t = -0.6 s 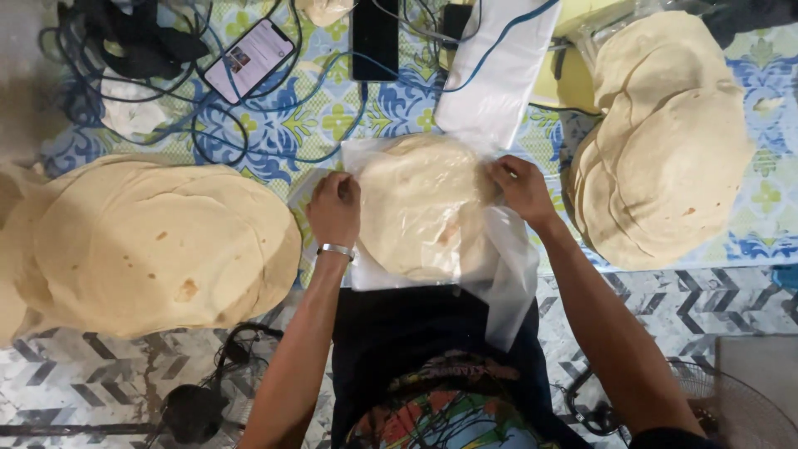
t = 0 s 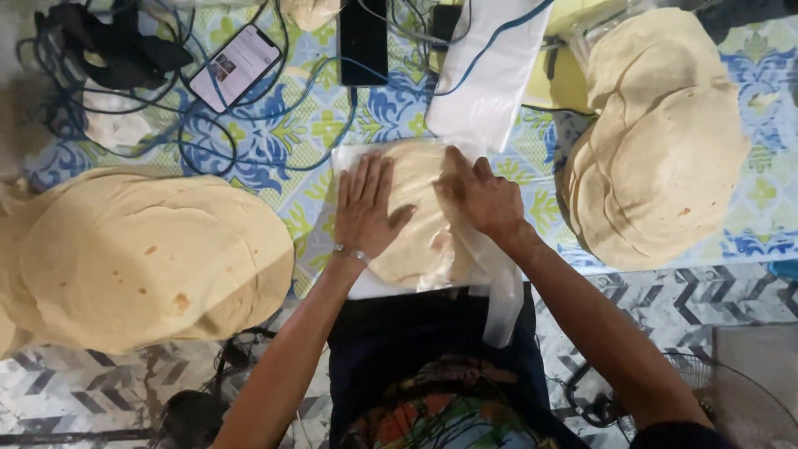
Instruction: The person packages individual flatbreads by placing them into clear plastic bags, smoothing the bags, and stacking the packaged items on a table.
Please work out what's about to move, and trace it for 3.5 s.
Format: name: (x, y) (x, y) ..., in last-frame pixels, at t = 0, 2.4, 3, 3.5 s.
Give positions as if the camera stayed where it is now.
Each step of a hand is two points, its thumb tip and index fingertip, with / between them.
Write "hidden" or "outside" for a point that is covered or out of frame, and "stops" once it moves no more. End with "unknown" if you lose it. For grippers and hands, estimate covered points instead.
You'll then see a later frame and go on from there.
round flatbread: (677, 165) hidden (439, 266) (422, 222)
bunch of clear plastic bags: (500, 284) (599, 384) (520, 365) (487, 323)
right hand: (440, 191)/(452, 147) (685, 259)/(645, 251) (499, 238)/(488, 235) (498, 216)/(502, 215)

